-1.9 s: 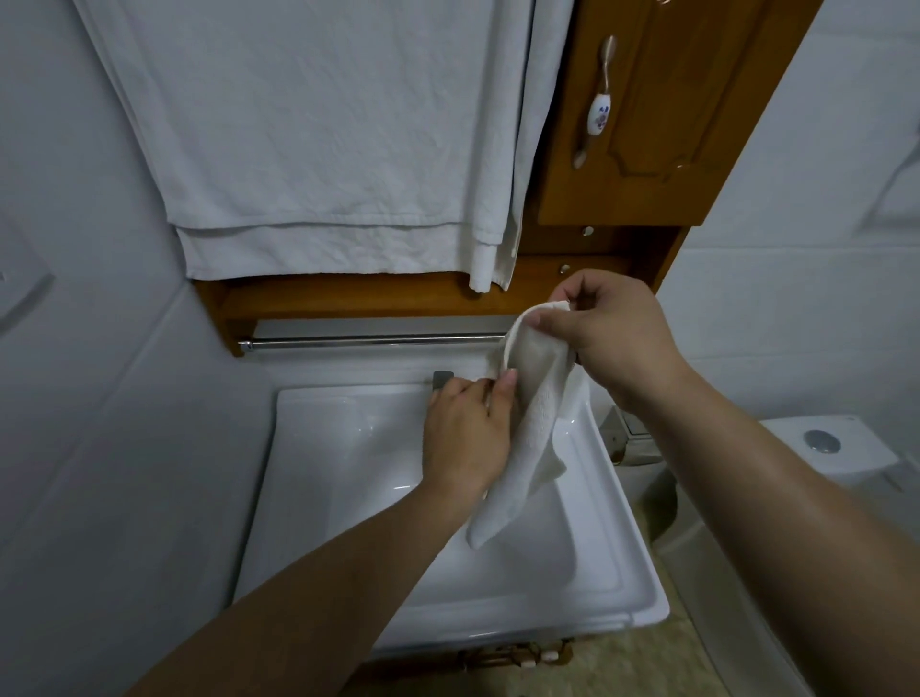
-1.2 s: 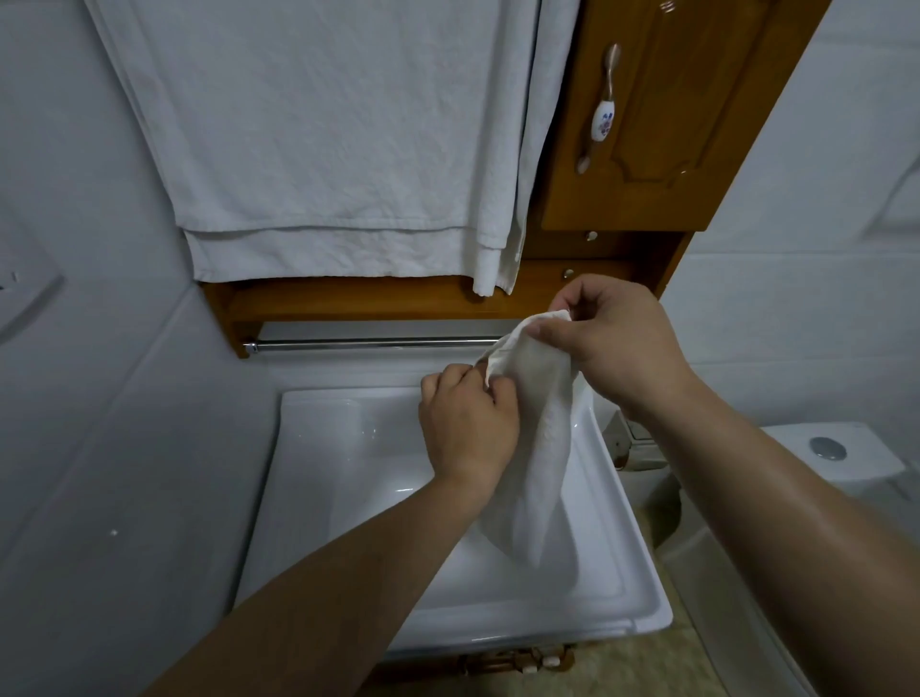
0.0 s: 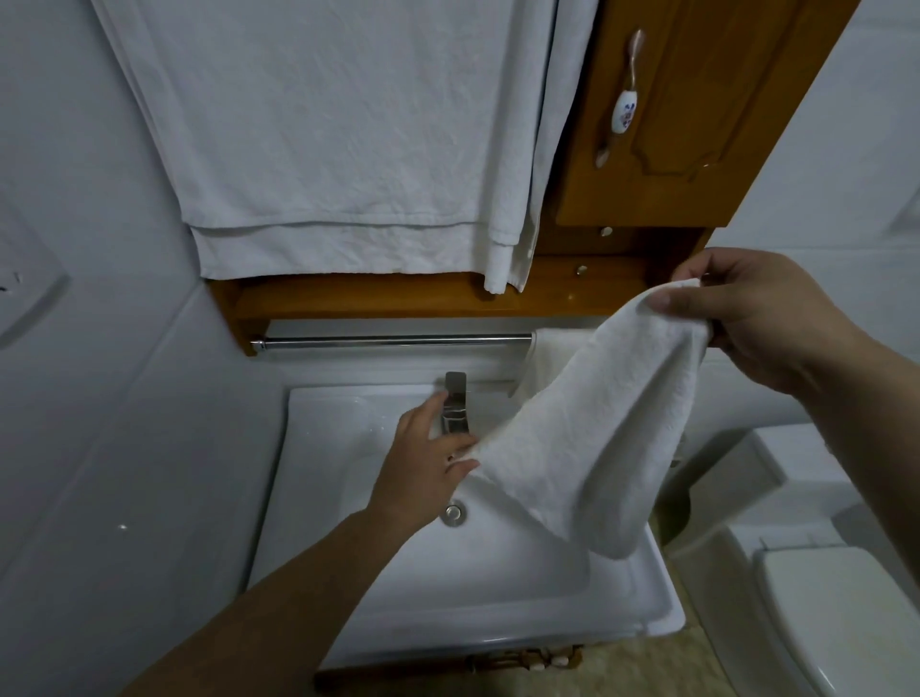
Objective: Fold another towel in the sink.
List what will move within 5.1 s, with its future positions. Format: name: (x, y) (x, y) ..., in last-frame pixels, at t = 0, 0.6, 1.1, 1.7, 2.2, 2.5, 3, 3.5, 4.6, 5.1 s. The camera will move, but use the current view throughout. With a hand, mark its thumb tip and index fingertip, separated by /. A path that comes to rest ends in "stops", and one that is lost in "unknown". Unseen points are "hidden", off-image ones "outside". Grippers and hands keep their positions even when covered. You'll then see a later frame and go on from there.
small white hand towel: (604, 424) (593, 459) (599, 458) (571, 488) (561, 508) (547, 507) (549, 505) (533, 525) (536, 505) (529, 494)
left hand: (474, 453)/(473, 435) (548, 492)/(510, 420) (543, 491)/(538, 466) (531, 481)/(512, 442) (537, 464)/(535, 449) (512, 478)/(511, 474) (492, 533)/(490, 503) (450, 542)/(444, 531) (478, 528)/(466, 496) (521, 487)/(502, 489)
right hand: (650, 299)/(660, 298) (601, 349)/(606, 338) (601, 373)/(601, 359) (568, 406)/(590, 397) (538, 433)/(559, 425) (547, 419)/(564, 408) (532, 427)/(541, 412) (558, 426)/(570, 416) (518, 431)/(534, 424) (506, 431)/(520, 424)

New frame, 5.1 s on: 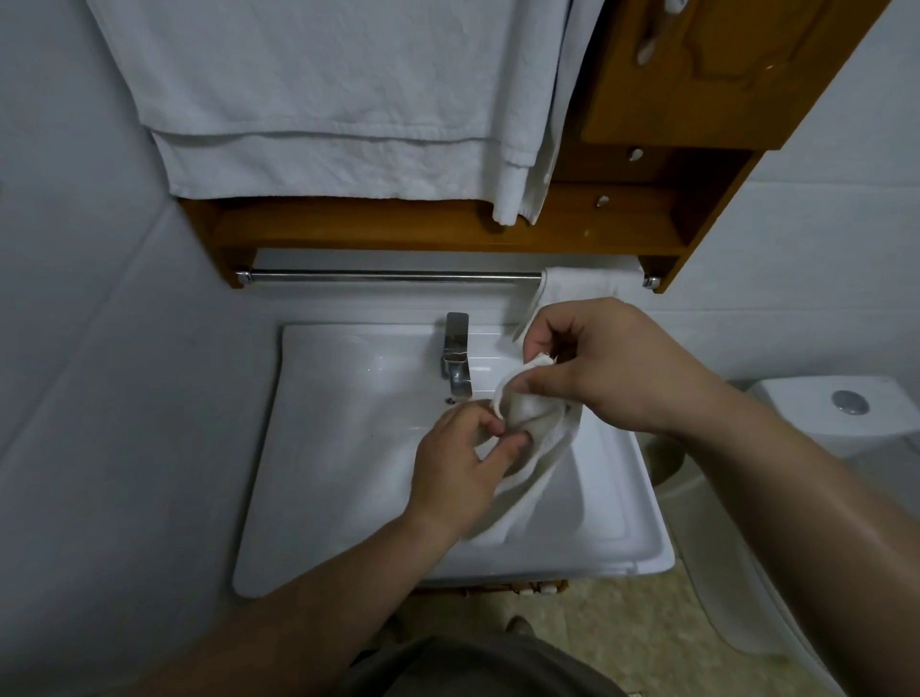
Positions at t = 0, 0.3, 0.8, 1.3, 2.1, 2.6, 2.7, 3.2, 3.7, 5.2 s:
small white hand towel: (535, 446) (520, 451) (545, 443) (549, 417) (538, 471) (543, 426) (549, 419) (521, 426) (501, 489) (496, 391)
left hand: (525, 437)/(505, 437) (492, 416)/(497, 412) (464, 455)/(465, 453) (449, 498)/(455, 481) (483, 522)/(499, 506) (452, 510)/(472, 490) (453, 506)/(470, 487) (453, 444)/(454, 439) (485, 444)/(496, 442) (441, 363)/(438, 391)
right hand: (514, 377)/(529, 370) (510, 382)/(528, 374) (555, 363)/(563, 345) (579, 349)/(572, 335) (542, 396)/(534, 383) (613, 336)/(620, 334) (620, 339)/(625, 339) (593, 332)/(589, 335) (492, 455)/(467, 412) (566, 336)/(564, 321)

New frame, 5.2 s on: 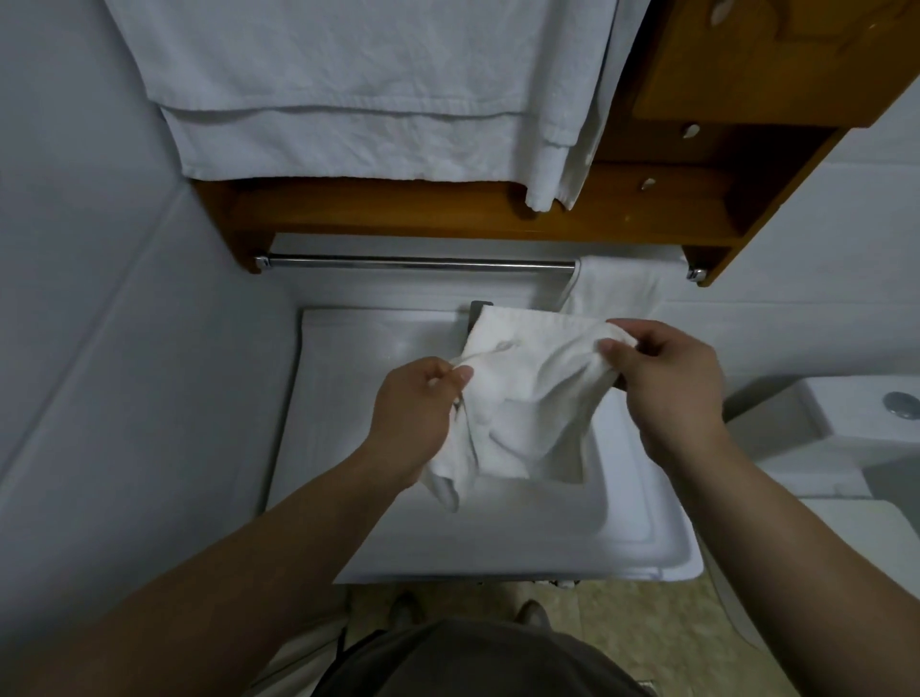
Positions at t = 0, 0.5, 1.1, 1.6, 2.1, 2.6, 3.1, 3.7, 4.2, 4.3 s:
small white hand towel: (525, 398) (514, 387) (504, 394) (518, 472) (511, 401) (504, 428) (488, 464) (502, 444) (505, 457) (511, 456)
left hand: (466, 366)/(462, 396) (511, 357)/(513, 378) (516, 383)/(515, 388) (549, 431)/(531, 323) (498, 398)/(495, 362) (467, 388)/(472, 381) (468, 381)/(474, 384) (480, 397)/(489, 385) (528, 406)/(525, 378) (518, 403)/(514, 371)
right hand: (605, 341)/(603, 325) (530, 362)/(530, 339) (520, 386)/(524, 354) (539, 416)/(491, 387) (559, 381)/(536, 366) (560, 388)/(540, 370) (545, 412)/(533, 402) (536, 418)/(507, 369) (530, 393)/(525, 362) (533, 401)/(519, 364)

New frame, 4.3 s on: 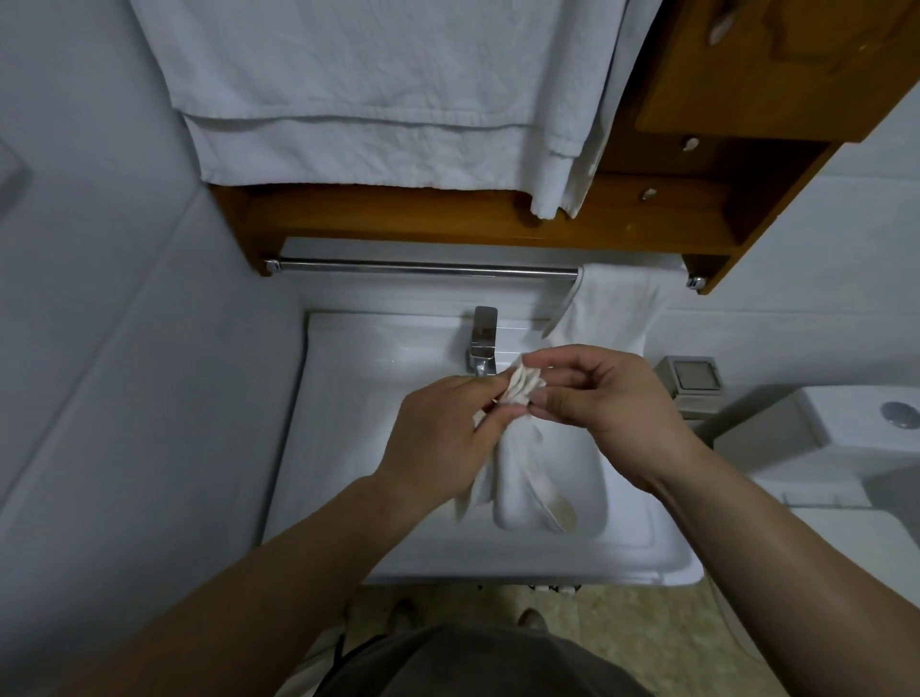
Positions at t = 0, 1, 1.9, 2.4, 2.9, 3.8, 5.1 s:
small white hand towel: (517, 453) (513, 460) (491, 441) (484, 458) (490, 444) (480, 465) (471, 459)
left hand: (524, 401)/(520, 370) (491, 368)/(521, 379) (467, 359)/(495, 377) (484, 376)/(504, 378) (501, 379)/(510, 364) (500, 407)/(504, 396) (447, 370)/(483, 382)
right hand: (539, 399)/(526, 363) (541, 377)/(532, 366) (528, 399)/(515, 394) (502, 398)/(509, 392) (504, 379)/(505, 359) (496, 412)/(488, 380) (487, 394)/(493, 390)

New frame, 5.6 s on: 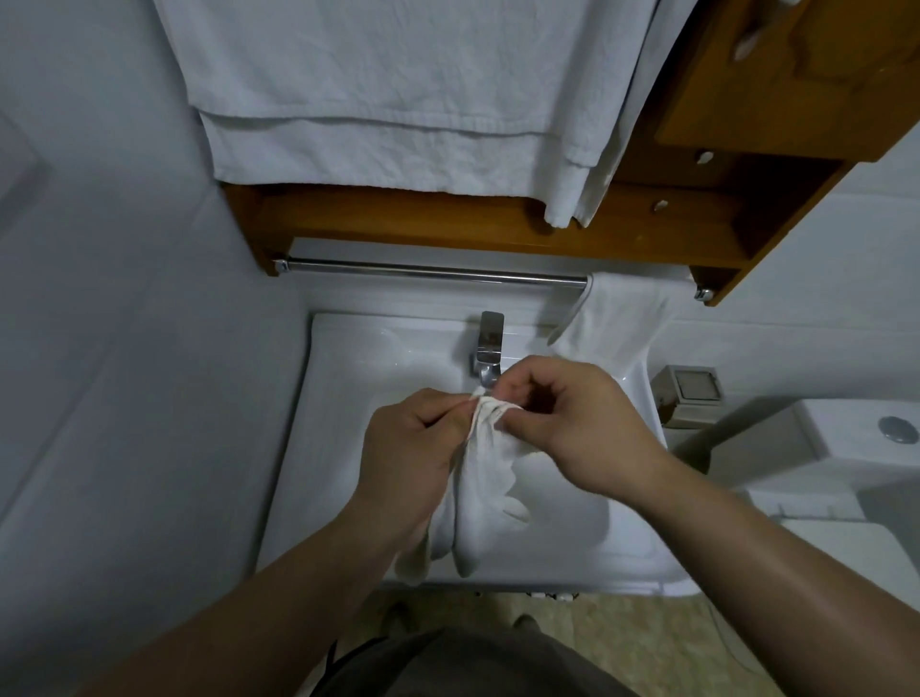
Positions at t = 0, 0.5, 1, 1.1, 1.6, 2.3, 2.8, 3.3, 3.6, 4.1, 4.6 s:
small white hand towel: (480, 481) (495, 475) (473, 456) (478, 452) (481, 417) (515, 404) (529, 357) (506, 359) (532, 365) (490, 365) (505, 354)
left hand: (472, 403)/(487, 406) (507, 433)/(509, 418) (466, 386)/(488, 410) (466, 379)/(485, 397) (431, 356)/(442, 364) (444, 334)/(436, 355) (482, 303)/(476, 319) (503, 263)/(508, 290) (531, 274)/(517, 301) (504, 262)/(472, 274) (478, 262)/(444, 274)
right hand: (496, 416)/(495, 406) (501, 408)/(504, 398) (480, 425)/(490, 397) (481, 433)/(486, 411) (553, 369)/(540, 371) (565, 308)/(562, 311) (593, 295)/(580, 301) (621, 285)/(624, 275) (538, 338)/(549, 283) (545, 361)/(566, 359) (586, 360)/(601, 359)

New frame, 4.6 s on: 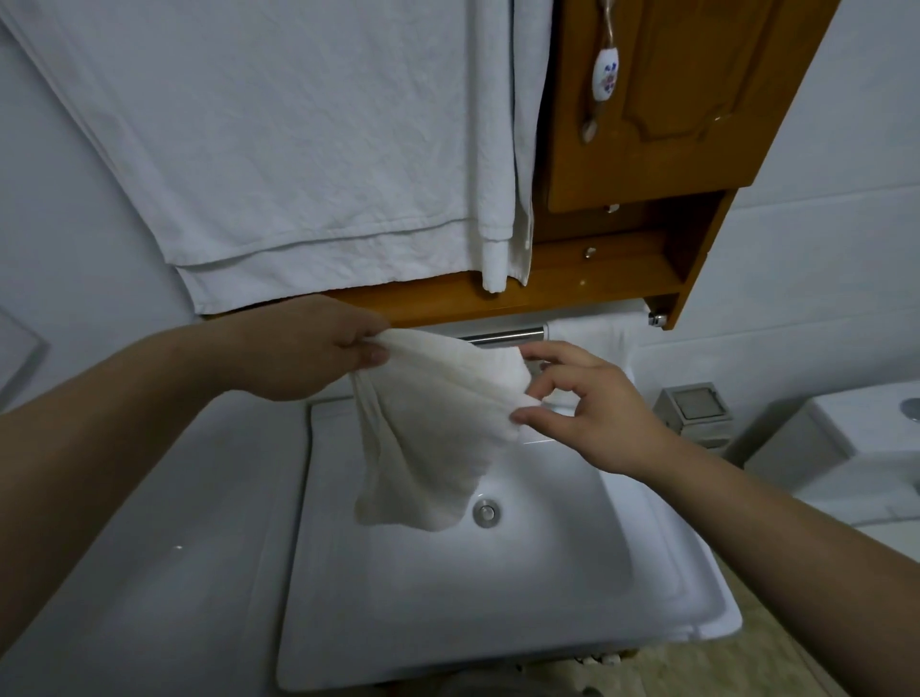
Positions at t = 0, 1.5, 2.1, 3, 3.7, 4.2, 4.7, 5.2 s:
small white hand towel: (431, 424) (395, 418) (377, 408) (386, 406) (391, 404) (387, 401) (395, 399) (426, 415)
left hand: (390, 350)/(361, 367) (349, 318)/(329, 342) (342, 298)/(311, 319) (352, 291)/(336, 309) (358, 289)/(340, 307) (362, 288)/(346, 305) (371, 283)/(347, 301) (408, 332)/(397, 322)
right hand: (512, 413)/(524, 411) (479, 387)/(465, 345) (436, 394)/(447, 355) (427, 378)/(458, 321) (459, 366)/(474, 343) (441, 359)/(464, 358) (431, 363)/(446, 348) (416, 325)/(416, 310)

